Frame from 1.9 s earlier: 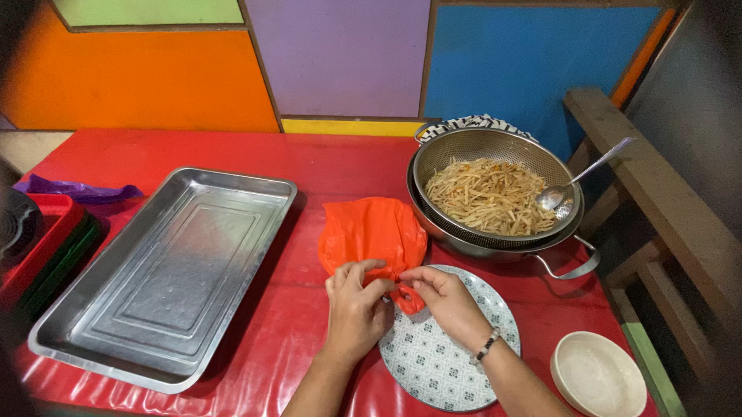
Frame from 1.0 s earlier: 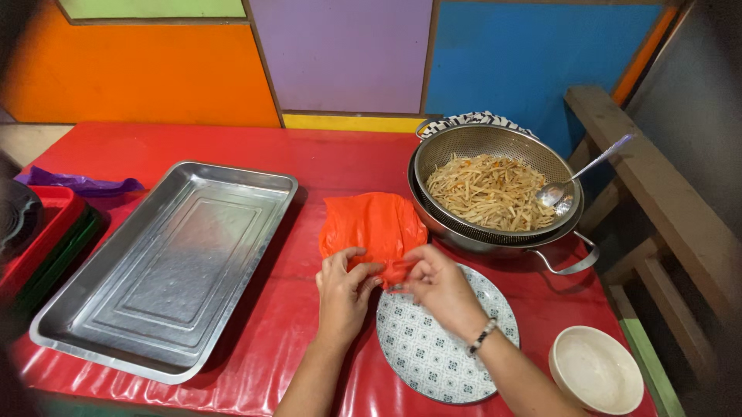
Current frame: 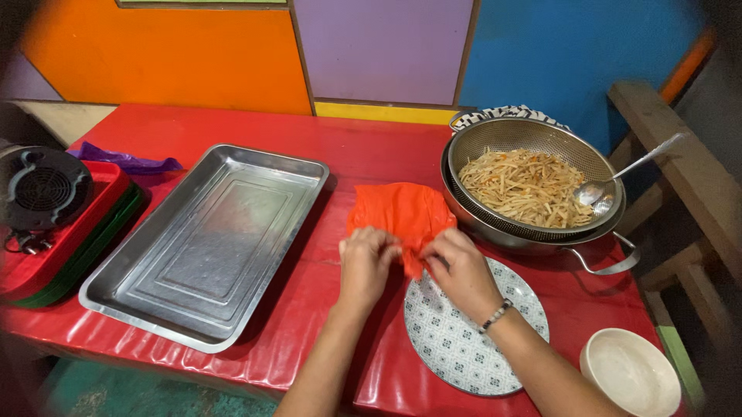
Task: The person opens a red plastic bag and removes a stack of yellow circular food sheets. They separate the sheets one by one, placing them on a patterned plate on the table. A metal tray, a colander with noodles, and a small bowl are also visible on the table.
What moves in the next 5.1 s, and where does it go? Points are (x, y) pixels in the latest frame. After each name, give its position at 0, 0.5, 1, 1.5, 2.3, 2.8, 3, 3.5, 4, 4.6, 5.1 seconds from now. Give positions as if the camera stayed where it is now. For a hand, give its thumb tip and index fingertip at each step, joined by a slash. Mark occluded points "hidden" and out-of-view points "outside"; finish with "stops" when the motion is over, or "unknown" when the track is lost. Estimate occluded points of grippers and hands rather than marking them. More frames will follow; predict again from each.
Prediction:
red plastic bag: (401, 217) (389, 212) (394, 219) (399, 223) (399, 234) (402, 235) (403, 227) (406, 239) (406, 227) (445, 232) (380, 207)
thick stack of yellow round sheets: hidden hidden hidden hidden hidden (394, 259) (394, 259) (421, 261) (433, 275) (449, 296) (485, 336)
left hand: (399, 249)/(394, 244) (388, 239)/(379, 230) (365, 239)/(357, 238) (363, 247)/(361, 236) (362, 235)/(364, 217) (373, 252)/(375, 248) (367, 219)/(368, 208) (371, 200)/(345, 193) (371, 144)/(369, 159) (410, 104)/(415, 125) (294, 110)/(300, 119)
right hand: (428, 260)/(425, 252) (425, 226)/(413, 213) (463, 216)/(453, 211) (455, 237)/(442, 223) (448, 274)/(443, 265) (493, 270)/(492, 263) (421, 272)/(415, 258) (435, 263)/(452, 254) (431, 256)/(437, 233) (469, 266)/(465, 242) (494, 315)/(489, 264)

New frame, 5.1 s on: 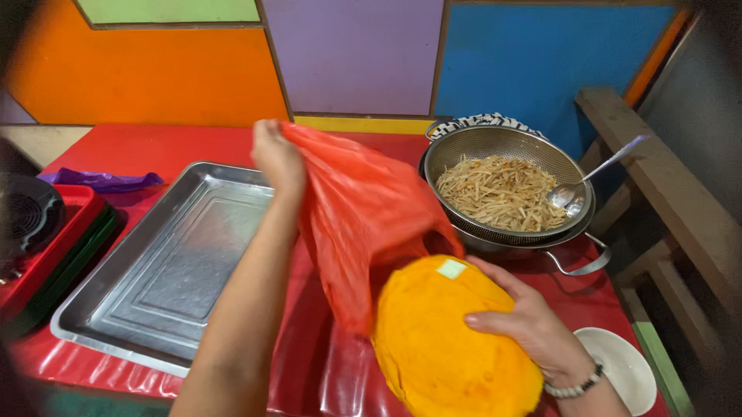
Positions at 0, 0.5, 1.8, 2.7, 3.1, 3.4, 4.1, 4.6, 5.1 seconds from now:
red plastic bag: (359, 214) (363, 195) stops
thick stack of yellow round sheets: (454, 338) (453, 325) (439, 353) stops
thin bunch of yellow round sheets: hidden hidden hidden (440, 311) (440, 313) (429, 316) (294, 225) (444, 284) (443, 288)
small pale green paper slip: (451, 269) (485, 274) (467, 272) (467, 272) (436, 268) (417, 261) (280, 182) (306, 216) (322, 236)
pale green paper strip: hidden hidden hidden hidden hidden (442, 290) (305, 217) (412, 253) (417, 261)
left hand: (271, 121)/(277, 130) (383, 213)/(369, 191) (373, 263)/(390, 250) (448, 267)/(446, 269) (428, 262)/(428, 265) (437, 269)/(422, 244) (298, 187)/(307, 175) (405, 226)/(409, 221) (393, 250)/(394, 244)
right hand: (471, 318)/(466, 267) (483, 310)/(494, 278) (491, 289)/(494, 280) (489, 273)/(483, 266) (459, 283)/(463, 275) (454, 290)/(448, 272) (444, 310)/(447, 274) (481, 268)/(467, 251) (485, 267)/(469, 251)

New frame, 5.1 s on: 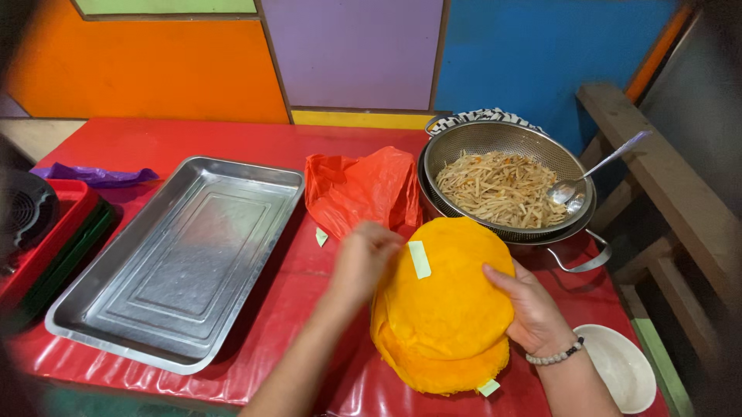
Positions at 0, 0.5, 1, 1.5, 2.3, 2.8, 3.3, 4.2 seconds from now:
thin bunch of yellow round sheets: (445, 287) (455, 288) (445, 288) (459, 269) (431, 257) (437, 289) (424, 283) (435, 296)
pale green paper strip: (420, 259) (407, 250) (396, 242) (334, 246) stops
left hand: (394, 249)/(396, 242) (429, 268)/(429, 258) (379, 234)/(383, 246) (381, 245)/(384, 236) (456, 261)/(468, 225) (469, 344)/(479, 309) (413, 342)/(439, 328) (464, 345)/(484, 323)
right hand: (488, 267)/(472, 249) (506, 260)/(468, 247) (502, 261)/(467, 253) (519, 241)/(484, 227) (493, 253)/(481, 243) (499, 271)/(482, 266) (494, 281)/(480, 278) (491, 265)/(481, 263)

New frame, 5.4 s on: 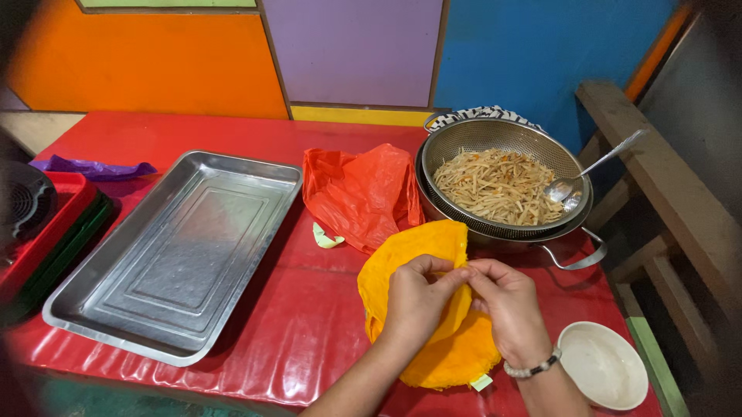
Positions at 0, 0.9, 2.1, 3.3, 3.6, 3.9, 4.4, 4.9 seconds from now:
thin bunch of yellow round sheets: (414, 276) (408, 253) (443, 268) (446, 280) (451, 276) (444, 286) (446, 292) (458, 281)
left hand: (460, 273)/(450, 272) (444, 242)/(424, 237) (414, 243)/(396, 230) (430, 230)/(412, 219) (436, 224)/(427, 223) (441, 233)/(411, 224) (435, 228)/(431, 216) (423, 207)/(413, 209)
right hand: (472, 271)/(464, 269) (447, 254)/(436, 242) (461, 239)/(455, 227) (472, 238)/(464, 230) (458, 234)/(462, 223) (462, 224)/(466, 235) (459, 232)/(456, 225) (470, 229)/(465, 223)

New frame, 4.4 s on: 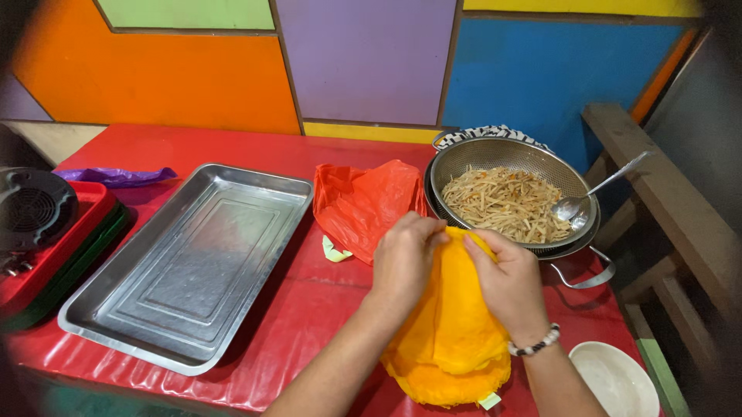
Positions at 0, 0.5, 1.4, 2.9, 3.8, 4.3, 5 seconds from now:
thin bunch of yellow round sheets: (456, 301) (469, 291) (455, 290) (452, 300) (470, 339) stops
yellow round sheet: hidden (421, 288) (399, 292) (370, 273) (421, 290) (433, 297) (421, 303)
left hand: (444, 237)/(441, 226) (433, 217)/(423, 219) (437, 239)/(422, 232) (357, 233)/(340, 239) (448, 342)/(458, 325) (412, 354)/(422, 344) (388, 259)/(385, 254)
right hand: (469, 243)/(466, 235) (480, 239)/(474, 234) (475, 262)/(483, 237) (493, 272)/(498, 272) (495, 291)/(483, 284) (492, 300)/(495, 276) (490, 299)/(473, 290)

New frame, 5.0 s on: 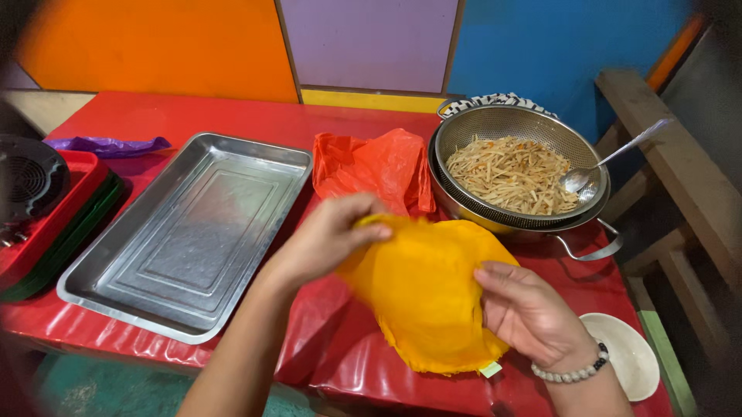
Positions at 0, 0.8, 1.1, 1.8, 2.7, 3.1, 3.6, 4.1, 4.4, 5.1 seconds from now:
yellow round sheet: (417, 281) (416, 269) (421, 271) (425, 273) (437, 271) (434, 272) (434, 256) (434, 264) stops
left hand: (384, 237)/(381, 231) (452, 280)/(453, 270) (449, 278)/(450, 265) (450, 266)/(439, 252) (438, 270)/(428, 237) (433, 267)/(429, 236) (437, 258)/(428, 250) (431, 260)/(432, 250) (418, 256)/(423, 249) (434, 251)/(438, 251)
right hand: (489, 277)/(471, 269) (468, 283)/(480, 258) (471, 285)/(485, 256) (473, 277)/(494, 246) (454, 268)/(471, 228) (450, 271)/(467, 228) (458, 262)/(472, 219) (447, 255)/(461, 215) (453, 252)/(466, 209) (448, 248)/(463, 215)

